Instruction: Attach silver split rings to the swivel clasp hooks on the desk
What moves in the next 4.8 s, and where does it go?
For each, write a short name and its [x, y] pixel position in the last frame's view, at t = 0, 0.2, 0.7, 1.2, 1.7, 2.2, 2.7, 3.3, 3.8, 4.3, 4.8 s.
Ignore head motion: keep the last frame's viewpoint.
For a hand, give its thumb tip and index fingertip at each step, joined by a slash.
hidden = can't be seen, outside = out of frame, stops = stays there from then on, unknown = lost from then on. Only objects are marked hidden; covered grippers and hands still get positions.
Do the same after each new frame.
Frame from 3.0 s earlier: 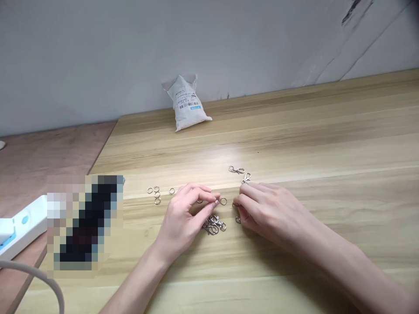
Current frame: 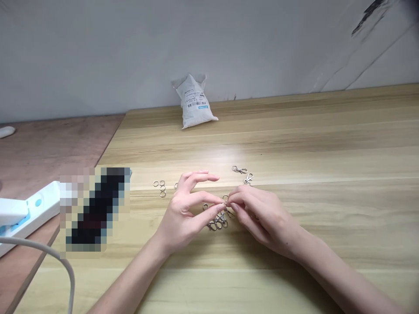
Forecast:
silver split ring: [226, 205] [230, 209] [229, 210] [227, 208] [227, 205] [234, 184] [231, 179] stops
silver swivel clasp hook: [230, 206] [234, 211] [232, 212] [231, 210] [230, 208] [245, 187] [240, 184] stops
silver split ring: [226, 198] [226, 198] [226, 198] [226, 198] [226, 198] [226, 198] [226, 198] [224, 199] [223, 197] [217, 196] [218, 195]
silver swivel clasp hook: [243, 215] [243, 215] [243, 215] [243, 215] [243, 215] [243, 215] [242, 216] [239, 214] [230, 206] [229, 204] [222, 212]
left hand: [222, 206]/[226, 208] [223, 210]/[229, 213] [223, 210]/[230, 211] [221, 206]/[224, 211] [217, 205]/[224, 210] [221, 202]/[224, 195] [224, 198]/[224, 196] [224, 201]/[224, 196] [221, 199]/[222, 197] [217, 197]/[215, 191] [214, 195]/[214, 194]
right hand: [236, 206]/[229, 210] [230, 217]/[222, 211] [231, 217]/[228, 228] [231, 211]/[235, 220] [233, 206]/[233, 209] [245, 186]/[242, 184] [251, 214]/[253, 220] [244, 211]/[247, 217] [233, 209]/[234, 211] [233, 208]/[233, 210] [226, 215]/[226, 216]

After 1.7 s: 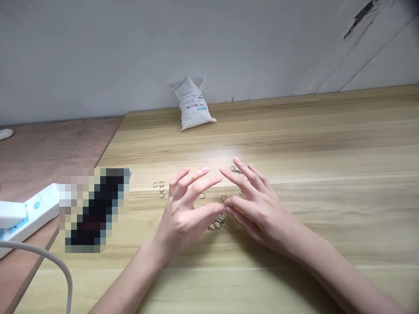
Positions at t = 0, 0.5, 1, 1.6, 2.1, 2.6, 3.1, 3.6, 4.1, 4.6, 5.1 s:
silver split ring: [225, 206] [233, 185] [229, 180] stops
silver swivel clasp hook: [228, 208] [242, 187] [237, 184] stops
silver split ring: [223, 198] [223, 198] [223, 198] [222, 200] [221, 198] [216, 197] [217, 196] [217, 198] [228, 221] [230, 218] [222, 206]
silver swivel clasp hook: hidden [243, 216] [240, 216] [237, 214] [228, 206] [226, 204] [220, 212] [219, 211] [239, 185] [236, 184] [232, 194]
left hand: [216, 205]/[222, 210] [220, 203]/[222, 196] [222, 199]/[223, 197] [222, 202]/[222, 197] [220, 200]/[220, 198] [216, 198]/[214, 192] [213, 196]/[213, 195] [212, 197]/[214, 200] [228, 220]/[227, 212] [228, 217]/[228, 217] [220, 205]/[219, 209]
right hand: [231, 207]/[231, 210] [242, 187]/[240, 185] [249, 214]/[251, 220] [242, 212]/[245, 217] [231, 209]/[232, 211] [231, 208]/[231, 211] [225, 216]/[224, 217] [224, 214]/[221, 215] [241, 188]/[240, 190] [238, 187]/[240, 191] [236, 195]/[238, 200]

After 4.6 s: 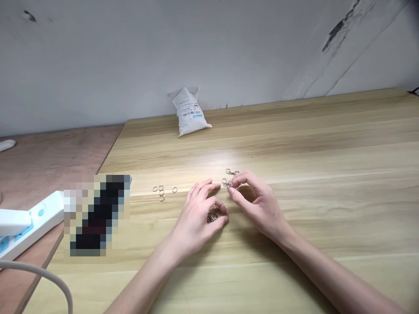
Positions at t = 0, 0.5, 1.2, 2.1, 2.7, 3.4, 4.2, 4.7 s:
silver split ring: [226, 218] [218, 207] [212, 202] [217, 204] [217, 206] [220, 208] [217, 207] [221, 208]
silver swivel clasp hook: [230, 186] [227, 195] [219, 200] [221, 208] [221, 210] [225, 214] [219, 212] [221, 211]
left hand: [225, 217]/[225, 217] [216, 206]/[216, 209] [210, 202]/[208, 205] [215, 204]/[213, 209] [215, 203]/[214, 208] [217, 207]/[218, 213] [214, 203]/[215, 210] [219, 208]/[221, 208]
right hand: [231, 188]/[234, 192] [231, 196]/[232, 201] [226, 202]/[226, 207] [229, 207]/[230, 215] [229, 207]/[230, 216] [231, 204]/[230, 217] [223, 210]/[226, 215] [227, 209]/[227, 217]

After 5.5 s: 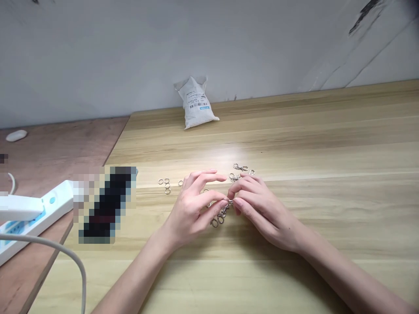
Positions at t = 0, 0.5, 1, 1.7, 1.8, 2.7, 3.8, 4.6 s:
left hand: [222, 201]/[227, 204] [222, 200]/[226, 203] [221, 201]/[219, 211] [221, 201]/[225, 203] [221, 201]/[223, 205] [220, 199]/[226, 199] [210, 197]/[209, 197] [210, 206]/[210, 202]
right hand: [238, 201]/[241, 217] [237, 200]/[244, 217] [230, 204]/[233, 213] [235, 201]/[233, 215] [234, 203]/[236, 216] [233, 201]/[234, 212] [238, 215]/[243, 211] [244, 205]/[245, 201]

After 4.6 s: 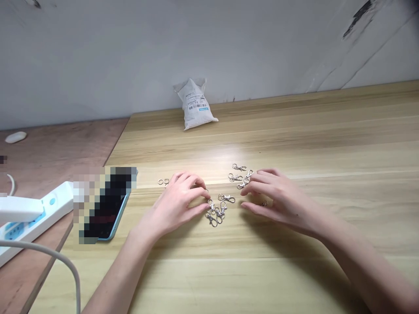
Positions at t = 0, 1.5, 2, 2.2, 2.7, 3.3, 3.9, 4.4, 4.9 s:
left hand: [209, 204]/[210, 201] [217, 204]/[218, 204] [217, 205]/[218, 203] unknown

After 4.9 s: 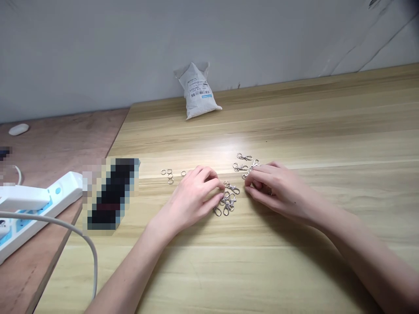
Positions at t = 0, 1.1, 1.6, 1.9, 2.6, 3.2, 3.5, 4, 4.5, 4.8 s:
silver split ring: [227, 185] [229, 182] [229, 184] [229, 188] [232, 190] [232, 192] [231, 189] [230, 192] stops
silver swivel clasp hook: [234, 189] [234, 189] [233, 189] [235, 189] [234, 197] [234, 197] [234, 195] [232, 198] stops
left hand: [222, 193]/[224, 192] [225, 194]/[228, 185] [225, 190]/[228, 183] [227, 190]/[229, 188] [230, 192]/[230, 193] [228, 192]/[227, 195] [228, 189]/[228, 189] [227, 190]/[226, 193] stops
right hand: [251, 186]/[252, 192] [249, 186]/[250, 191] [236, 187]/[234, 190] [238, 189]/[237, 192] [239, 191]/[236, 196] [237, 190]/[237, 197] [237, 192]/[235, 197] stops

